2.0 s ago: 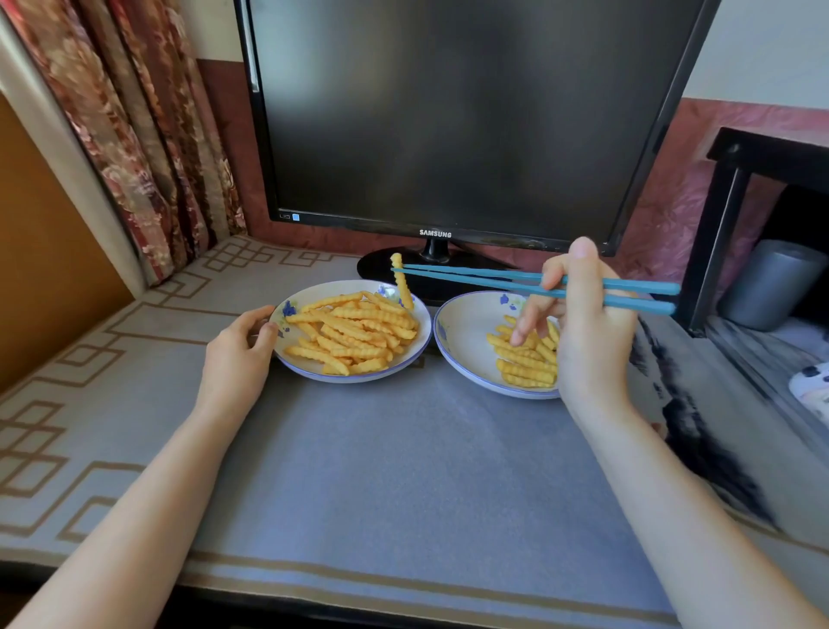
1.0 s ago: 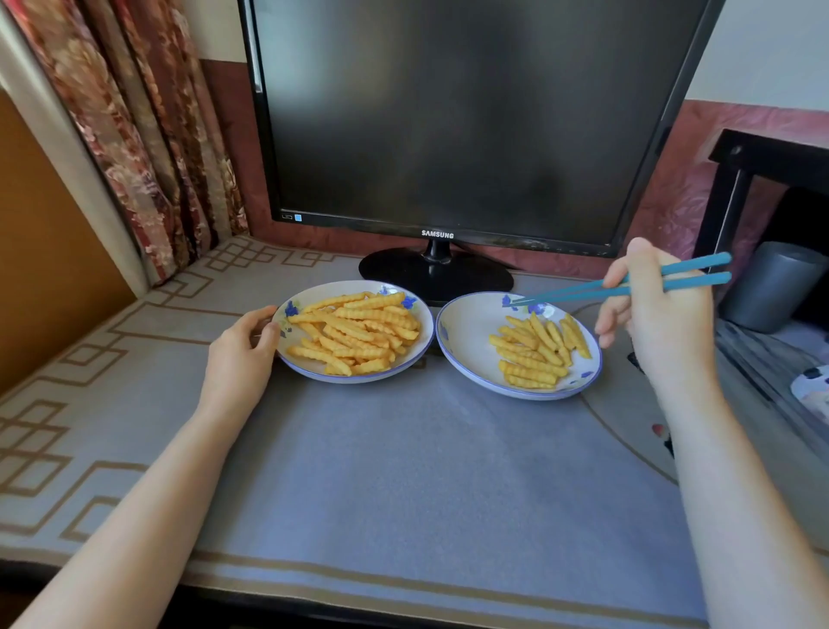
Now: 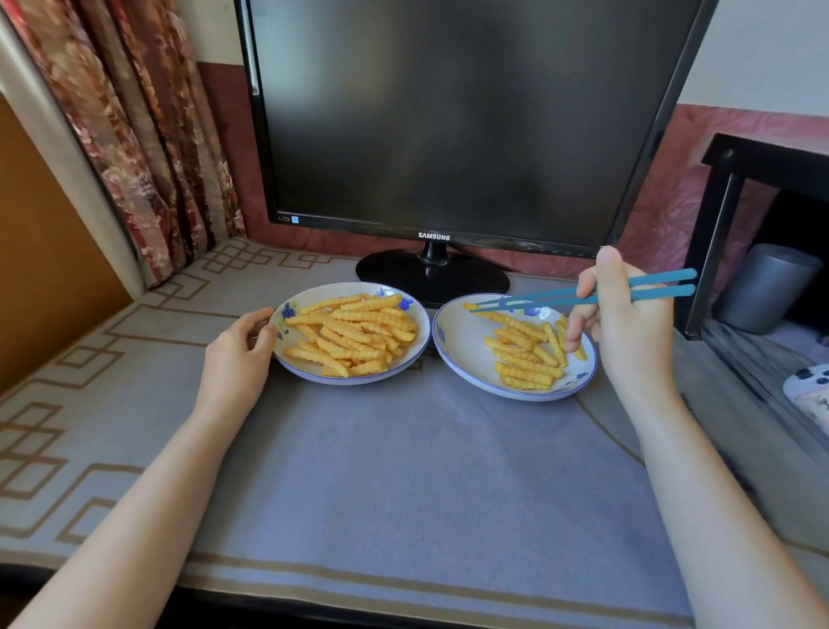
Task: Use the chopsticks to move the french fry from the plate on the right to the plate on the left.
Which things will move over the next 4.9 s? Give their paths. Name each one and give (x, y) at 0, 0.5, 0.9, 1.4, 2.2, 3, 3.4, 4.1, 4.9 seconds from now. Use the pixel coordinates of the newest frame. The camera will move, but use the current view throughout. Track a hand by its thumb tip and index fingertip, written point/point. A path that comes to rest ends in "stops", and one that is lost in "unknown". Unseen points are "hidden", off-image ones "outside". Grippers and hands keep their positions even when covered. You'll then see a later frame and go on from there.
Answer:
blue chopsticks: (583, 294) (596, 299) (588, 294) (537, 295) (506, 305) (626, 295) (626, 293) (496, 302) (623, 293)
crinkle-cut french fry: (490, 315) (481, 323) (470, 301) (394, 292) (392, 321) (392, 321) (392, 321) hidden hidden
crinkle-cut french fry: hidden hidden hidden hidden hidden (520, 327) (519, 319) (382, 298) (380, 308)
right hand: (608, 251)/(585, 294) (618, 257)/(596, 295) (618, 249)/(592, 293) (580, 251)/(553, 299) (543, 259)/(520, 307) (649, 248)/(621, 289) (660, 243)/(628, 288) (529, 265)/(507, 308) (649, 245)/(623, 288)

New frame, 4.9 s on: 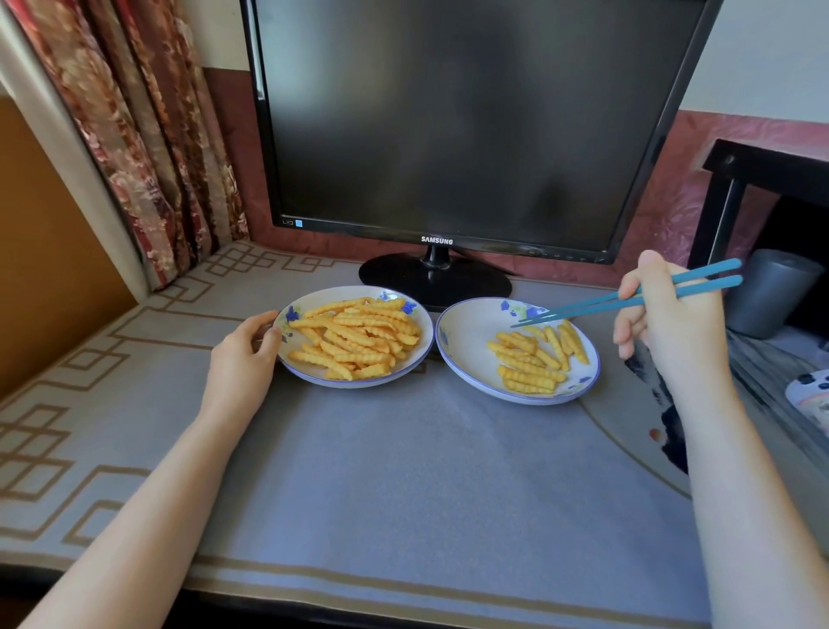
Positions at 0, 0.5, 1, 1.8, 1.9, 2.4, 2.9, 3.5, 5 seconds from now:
blue chopsticks: (627, 298) (639, 303) (624, 285) (460, 338) (466, 336) (621, 283) (635, 304) (624, 286) (553, 282)
short crinkle-cut french fry: (534, 332) (535, 331) (477, 287) (337, 344) (337, 344) (337, 344) (337, 344) (337, 344) hidden
crinkle-cut french fry: hidden hidden hidden hidden hidden (516, 340) (516, 342) (480, 303) hidden
right hand: (652, 251)/(626, 293) (659, 252)/(634, 299) (669, 243)/(638, 286) (487, 298)/(467, 344) (494, 292)/(477, 338) (653, 241)/(627, 285) (657, 252)/(639, 297) (661, 236)/(635, 284) (577, 238)/(561, 284)

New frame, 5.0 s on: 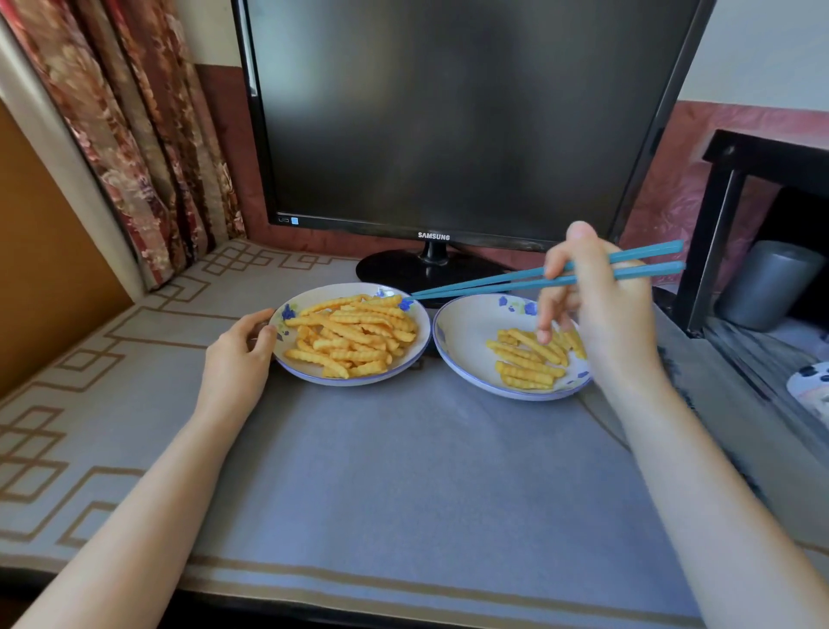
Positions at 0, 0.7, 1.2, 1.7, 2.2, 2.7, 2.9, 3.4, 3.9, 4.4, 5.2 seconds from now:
blue chopsticks: (548, 276) (650, 309) (634, 293) (526, 314) (521, 320) (617, 288) (638, 299) (672, 308) (663, 287) (482, 261) (562, 272)
crinkle-cut french fry: (512, 349) (515, 348) (489, 322) (383, 327) (375, 331) (375, 331) (375, 331) hidden hidden hidden hidden
crinkle-cut french fry: (534, 345) (534, 345) (534, 345) (534, 345) (534, 345) (534, 345) (534, 345) (535, 343) (496, 296) (362, 280) (366, 309)
right hand: (572, 231)/(556, 278) (674, 258)/(655, 299) (675, 241)/(648, 288) (563, 266)/(545, 316) (556, 271)/(535, 321) (655, 243)/(624, 287) (666, 247)/(638, 292) (695, 254)/(674, 299) (709, 239)/(676, 281) (506, 215)/(490, 264) (589, 229)/(568, 270)

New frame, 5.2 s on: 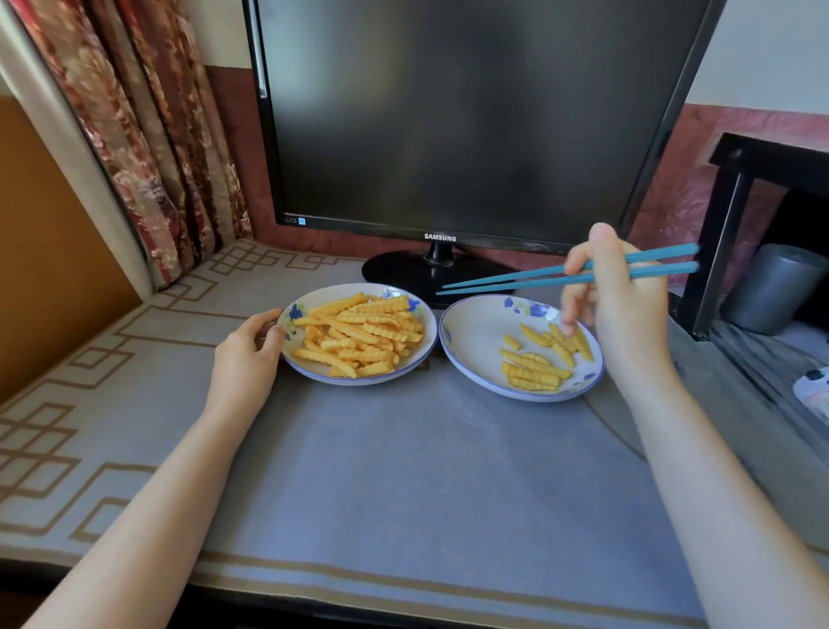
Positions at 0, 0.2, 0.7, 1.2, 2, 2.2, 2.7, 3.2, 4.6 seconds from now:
blue chopsticks: (570, 274) (635, 287) (653, 300) (633, 282) (496, 310) (536, 297) (637, 294) (635, 299) (590, 285)
crinkle-cut french fry: (535, 336) (535, 336) (537, 336) (478, 288) (380, 306) stops
right hand: (598, 231)/(577, 273) (666, 241)/(636, 281) (671, 250)/(648, 294) (678, 236)/(647, 279) (529, 271)/(506, 314) (573, 255)/(547, 299) (659, 244)/(633, 289) (658, 243)/(632, 292) (629, 239)/(600, 286)

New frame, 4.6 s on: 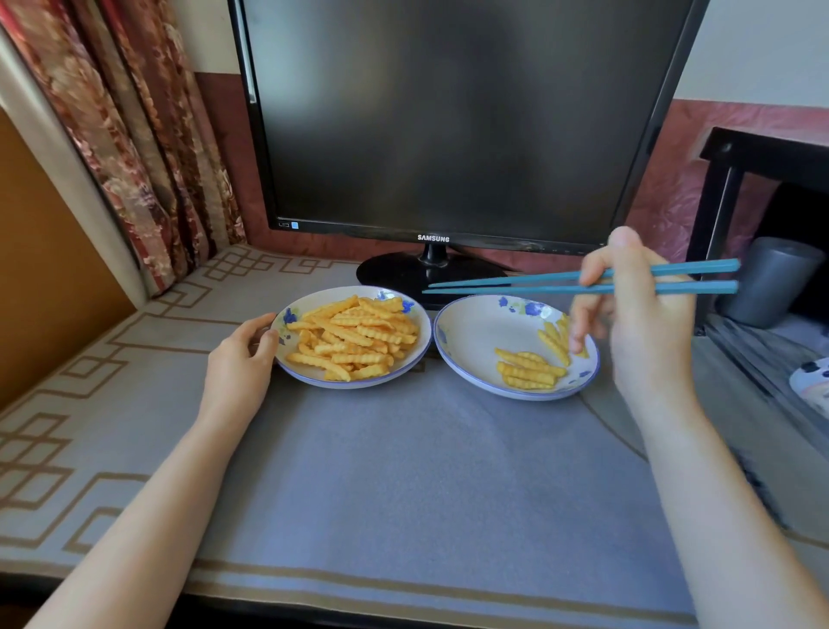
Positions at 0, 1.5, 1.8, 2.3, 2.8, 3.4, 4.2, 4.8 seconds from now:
blue chopsticks: (582, 283) (583, 279) (528, 289) (499, 300) (627, 292) (646, 304) (616, 305) (628, 270)
crinkle-cut french fry: (554, 346) (436, 291) (415, 294) (399, 316) hidden hidden hidden hidden
long crinkle-cut french fry: (526, 363) (526, 363) (526, 363) (526, 363) (526, 363) (522, 357) (482, 345) (454, 281)
right hand: (619, 236)/(591, 284) (628, 232)/(600, 281) (564, 249)/(539, 290) (525, 264)/(505, 300) (655, 239)/(634, 282) (671, 243)/(652, 291) (634, 251)/(619, 296) (671, 217)/(643, 268)

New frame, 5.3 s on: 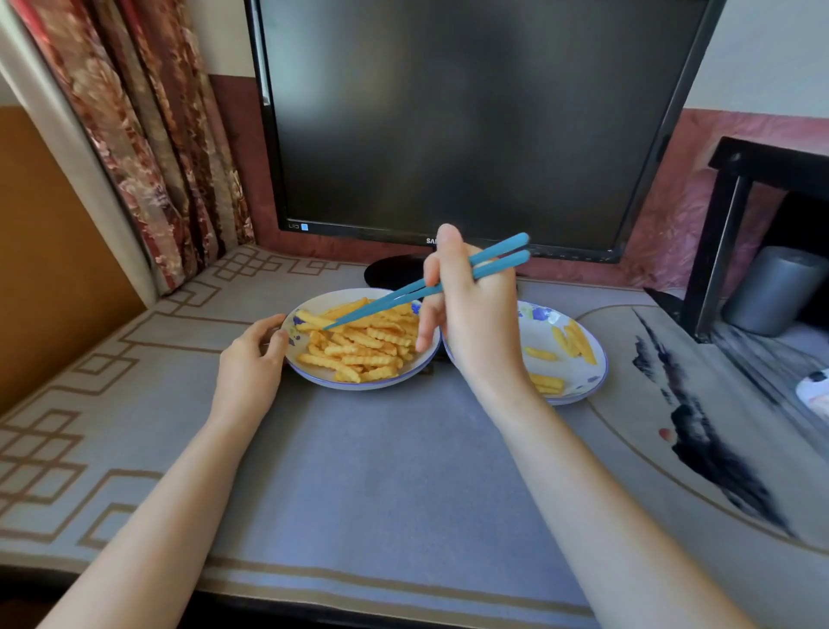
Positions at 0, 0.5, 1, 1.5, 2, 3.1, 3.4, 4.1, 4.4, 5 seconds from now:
blue chopsticks: (427, 288) (478, 285) (644, 316) (688, 341) (619, 304) (654, 295) (724, 336) (689, 345) (675, 345) (702, 342)
long crinkle-cut french fry: (332, 326) (350, 333) (350, 333) (350, 333) (350, 333) hidden hidden hidden hidden hidden
thick crinkle-cut french fry: (540, 380) (540, 380) (540, 380) (538, 379) (458, 323) (349, 336) stops
slim french fry: (565, 341) (565, 341) (565, 341) (565, 341) (565, 341) (565, 341) (565, 341) (543, 340) (519, 343) (518, 343)
crinkle-cut french fry: (583, 342) (583, 342) (583, 342) (583, 342) (583, 342) (583, 342) (583, 342) (567, 344) (548, 346) (550, 343)
short golden french fry: hidden hidden hidden hidden (582, 342) (582, 342) (582, 342) (551, 340) (524, 348) (522, 350)
right hand: (447, 232)/(433, 289) (496, 232)/(486, 285) (671, 261)/(651, 308) (722, 286)/(700, 333) (671, 253)/(647, 301) (689, 248)/(657, 293) (763, 292)/(721, 333) (726, 299)/(687, 343) (709, 298)/(677, 340) (741, 300)/(703, 339)

